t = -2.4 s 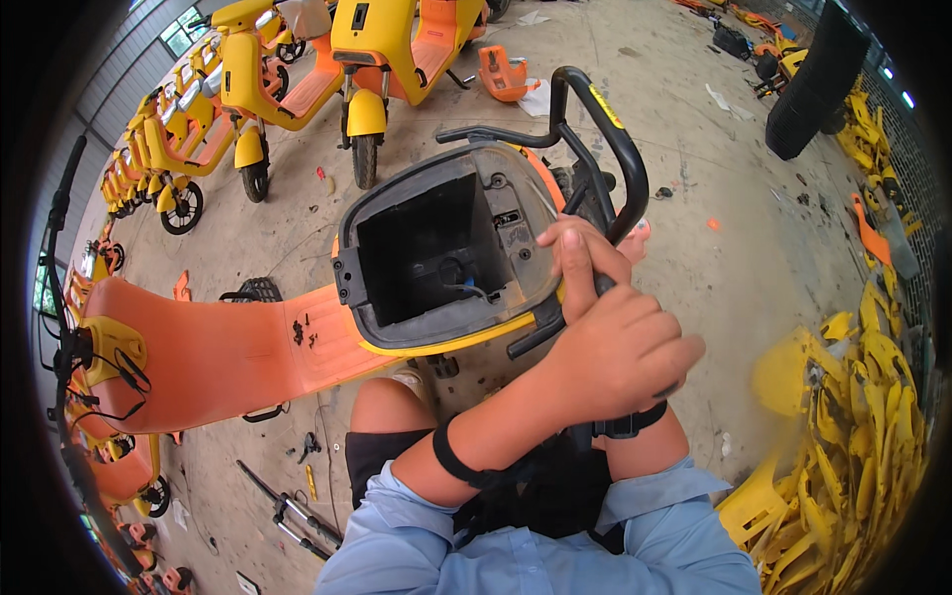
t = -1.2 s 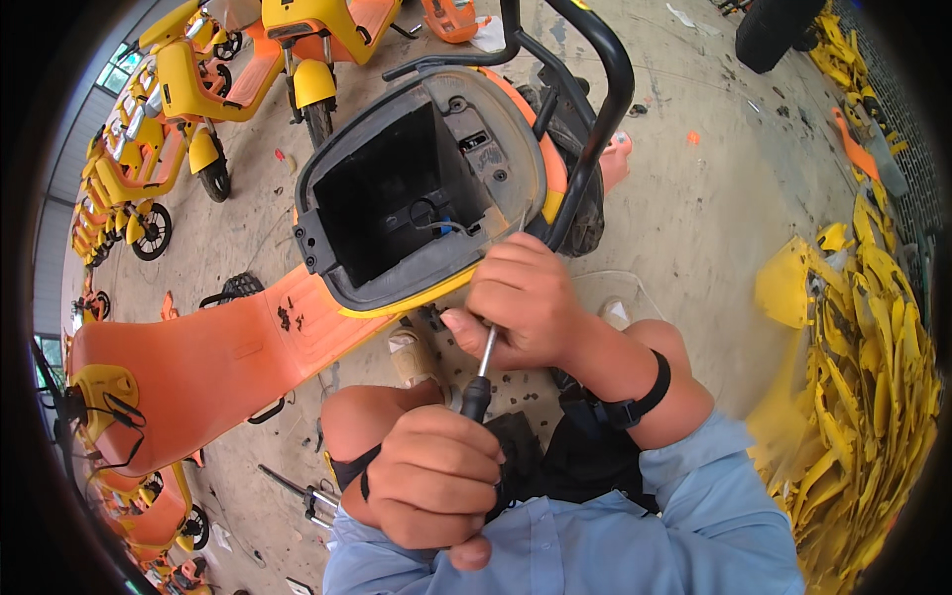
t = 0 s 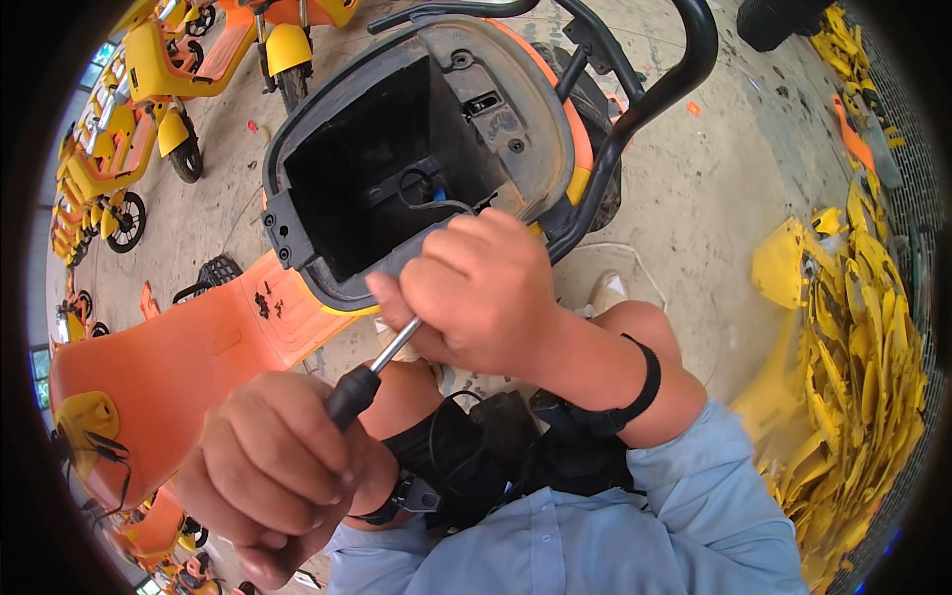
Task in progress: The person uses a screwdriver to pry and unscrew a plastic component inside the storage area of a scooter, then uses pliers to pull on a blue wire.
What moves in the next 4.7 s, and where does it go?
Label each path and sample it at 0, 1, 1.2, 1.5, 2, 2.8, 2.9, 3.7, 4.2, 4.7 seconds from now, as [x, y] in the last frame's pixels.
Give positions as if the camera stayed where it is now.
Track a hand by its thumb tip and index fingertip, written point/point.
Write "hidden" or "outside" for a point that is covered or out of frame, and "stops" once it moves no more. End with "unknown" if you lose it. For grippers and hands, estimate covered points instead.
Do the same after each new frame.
long screwdriver with black handle: [375, 367] [408, 356] [402, 356] [396, 356] [394, 379] [433, 352] [430, 390] [408, 349] [432, 362] [484, 363]
left hand: [268, 553]/[269, 523] [368, 590]/[329, 542] [383, 568]/[332, 545] outside/[253, 518] [219, 518]/[292, 522] [239, 506]/[317, 519] [240, 537]/[322, 538] [202, 478]/[280, 498] [253, 529]/[331, 537] [309, 570]/[413, 548]
right hand: [384, 271]/[449, 296] [419, 287]/[444, 280] [433, 303]/[417, 278] [437, 284]/[407, 261] [407, 316]/[422, 293] [438, 281]/[483, 296] [439, 292]/[483, 309] [418, 272]/[466, 289] [432, 286]/[478, 299] [461, 269]/[509, 289]

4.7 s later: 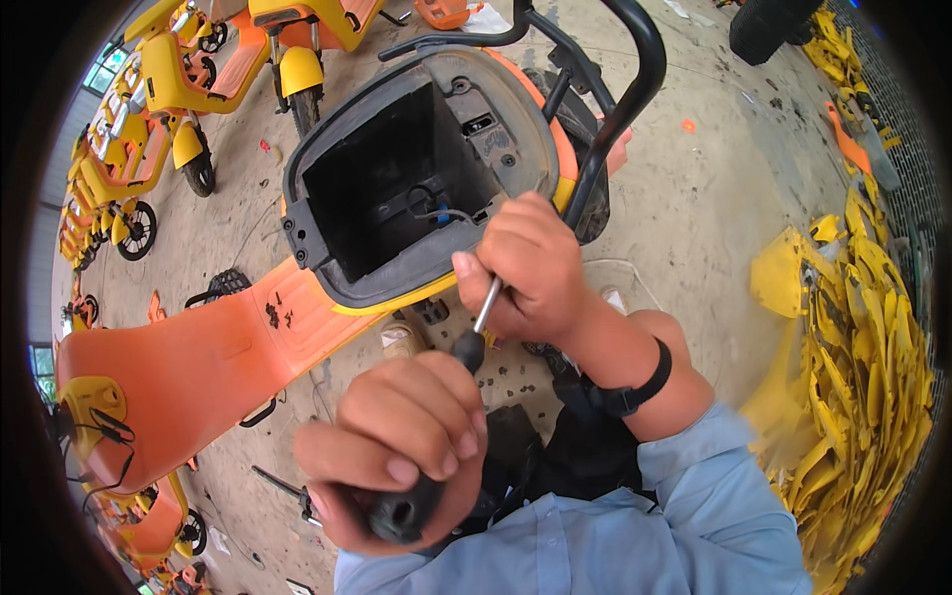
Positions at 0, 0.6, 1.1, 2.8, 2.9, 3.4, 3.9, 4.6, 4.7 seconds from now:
long screwdriver with black handle: [478, 330] [534, 355] [534, 334] [583, 287] [591, 309] [595, 260] [612, 258] [607, 208] [607, 223]
left hand: [303, 507]/[404, 487] [443, 565]/[525, 520] [426, 545]/[521, 498] [600, 501]/[625, 432] [592, 522]/[627, 457] [638, 470]/[654, 392] [675, 483]/[686, 389] [699, 417]/[702, 329] [701, 427]/[704, 343]
right hand: [462, 262]/[504, 280] [485, 253]/[530, 280] [488, 243]/[531, 269] [515, 193]/[549, 224] [518, 202]/[554, 232] [524, 176]/[557, 202] [533, 166]/[563, 194] [530, 146]/[559, 166] [534, 154]/[543, 175]

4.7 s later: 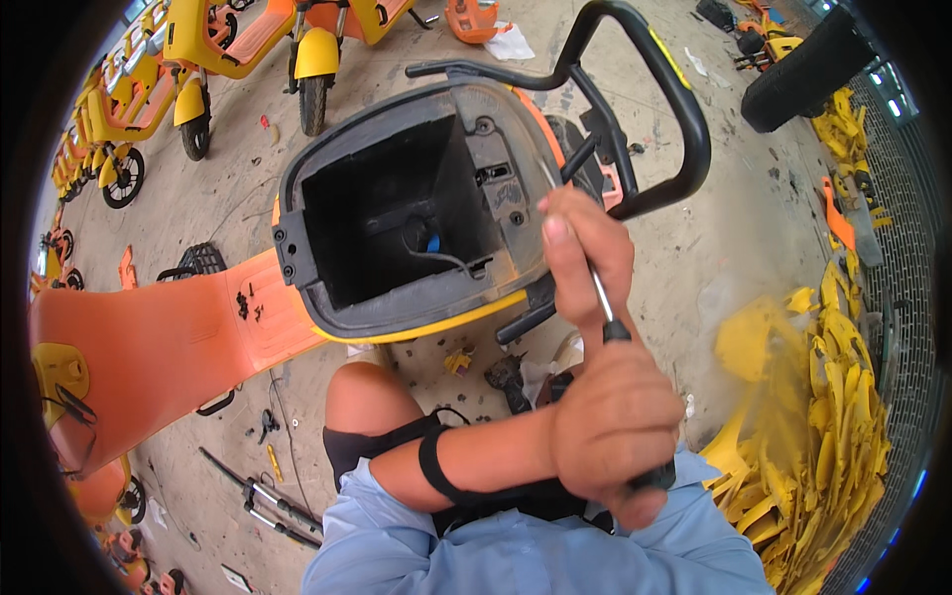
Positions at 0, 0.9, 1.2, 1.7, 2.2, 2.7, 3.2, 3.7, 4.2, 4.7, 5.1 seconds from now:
long screwdriver with black handle: [611, 318] [603, 267] [609, 258] [608, 293] [566, 409] [556, 458] [605, 443] [583, 399] [567, 428] [552, 452] [430, 496]
left hand: [661, 511]/[676, 442] [688, 468]/[685, 386] [701, 450]/[697, 368] [675, 464]/[674, 404] [563, 528]/[574, 510] [453, 527]/[483, 505] [517, 517]/[540, 477] [526, 515]/[528, 441] [573, 553]/[590, 509] [561, 551]/[547, 542] outside/[363, 592]
right hand: [552, 226]/[554, 244] [533, 185]/[534, 186] [542, 165]/[548, 199] [538, 212]/[544, 221] [528, 313]/[540, 312] [562, 379]/[575, 393] [600, 380]/[617, 371] [589, 318]/[593, 316] [528, 341]/[537, 336] [519, 363]/[534, 355] [411, 409]/[461, 426]

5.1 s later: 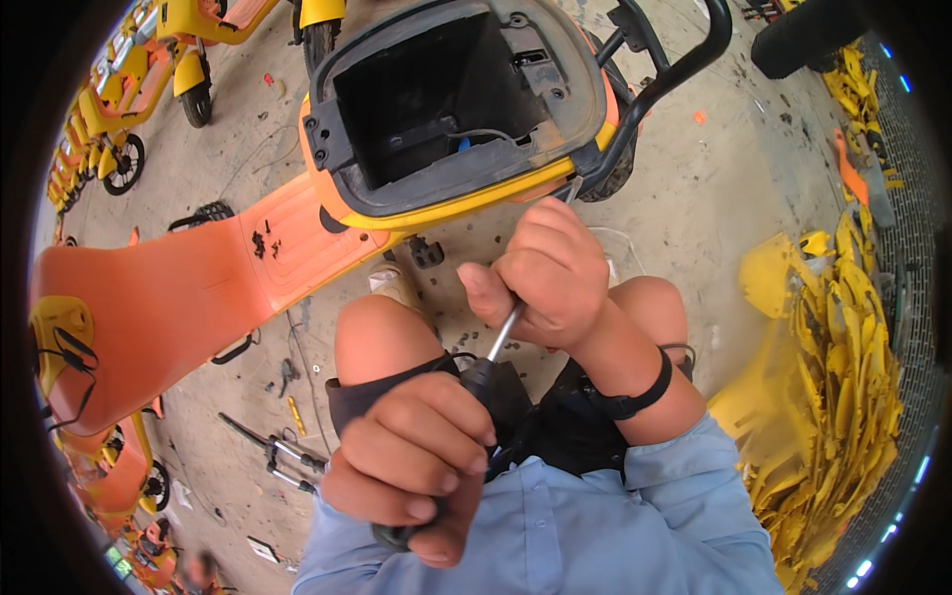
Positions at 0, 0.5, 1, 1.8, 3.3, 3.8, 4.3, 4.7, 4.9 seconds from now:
long screwdriver with black handle: [492, 356] [430, 299] [429, 282] [438, 289] [439, 287] [448, 297] [447, 286] [462, 300] [456, 288]
left hand: [444, 564]/[409, 505] [356, 464]/[346, 426] [331, 476]/[299, 396] [351, 457]/[335, 413] [344, 415]/[355, 383] [371, 438]/[375, 404] [373, 423]/[375, 389] [410, 442]/[406, 406] [403, 431]/[401, 392]
right hand: [460, 268]/[517, 285] [414, 228]/[461, 225] [432, 207]/[472, 208] [442, 209]/[489, 225] [444, 208]/[488, 218] [449, 212]/[492, 228] [445, 205]/[492, 218] [454, 216]/[500, 228] [448, 204]/[499, 215]

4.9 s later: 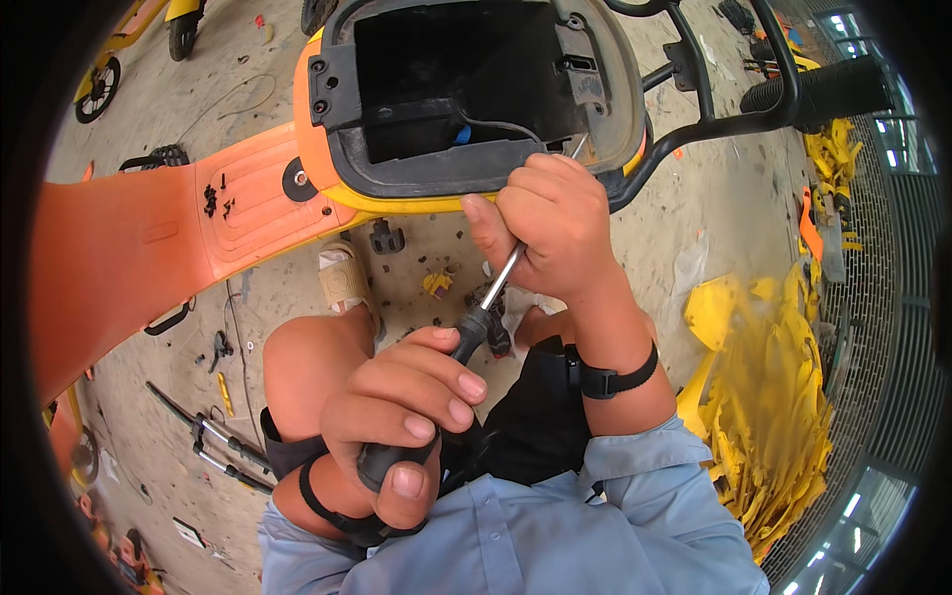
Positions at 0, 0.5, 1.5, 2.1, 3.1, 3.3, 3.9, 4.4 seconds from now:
long screwdriver with black handle: [483, 308] [470, 331] [502, 344] [502, 340] [511, 346] [513, 325] [513, 331] [511, 344]
left hand: [421, 479]/[419, 433] [428, 550]/[304, 419] [466, 571]/[482, 539] [414, 533]/[448, 519] [447, 518]/[471, 517] [458, 507]/[479, 505] [453, 514]/[475, 509] [453, 532]/[471, 522]
right hand: [469, 202]/[524, 227] [454, 231]/[497, 242] [457, 230]/[511, 243] [469, 209]/[513, 237] [472, 221]/[517, 250] [476, 208]/[520, 236] [477, 206]/[520, 234] [472, 219]/[520, 241]

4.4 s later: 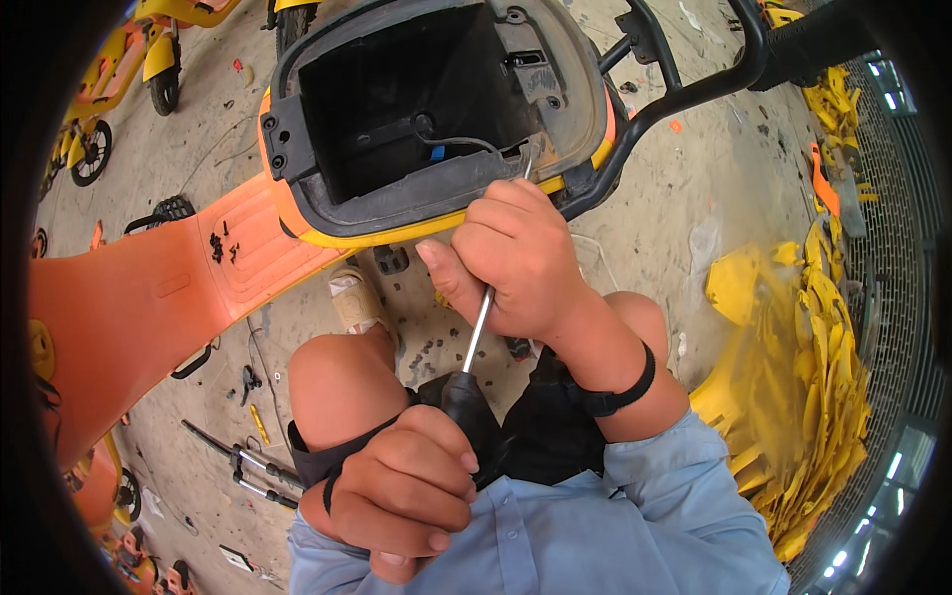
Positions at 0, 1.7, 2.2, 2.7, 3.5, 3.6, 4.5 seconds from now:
long screwdriver with black handle: [466, 370] [427, 358] [436, 352] [447, 349] [465, 357] [466, 347] [464, 387]
left hand: [417, 547]/[435, 538] [283, 530]/[343, 534] [322, 543]/[365, 532] [345, 544]/[381, 528] [389, 546]/[441, 537] [400, 543]/[450, 527] outside/[442, 567]
right hand: [428, 246]/[480, 260] [415, 236]/[464, 258] [420, 231]/[471, 254] [424, 225]/[477, 247] [434, 227]/[488, 246] [435, 219]/[489, 238] [428, 266]/[478, 278]

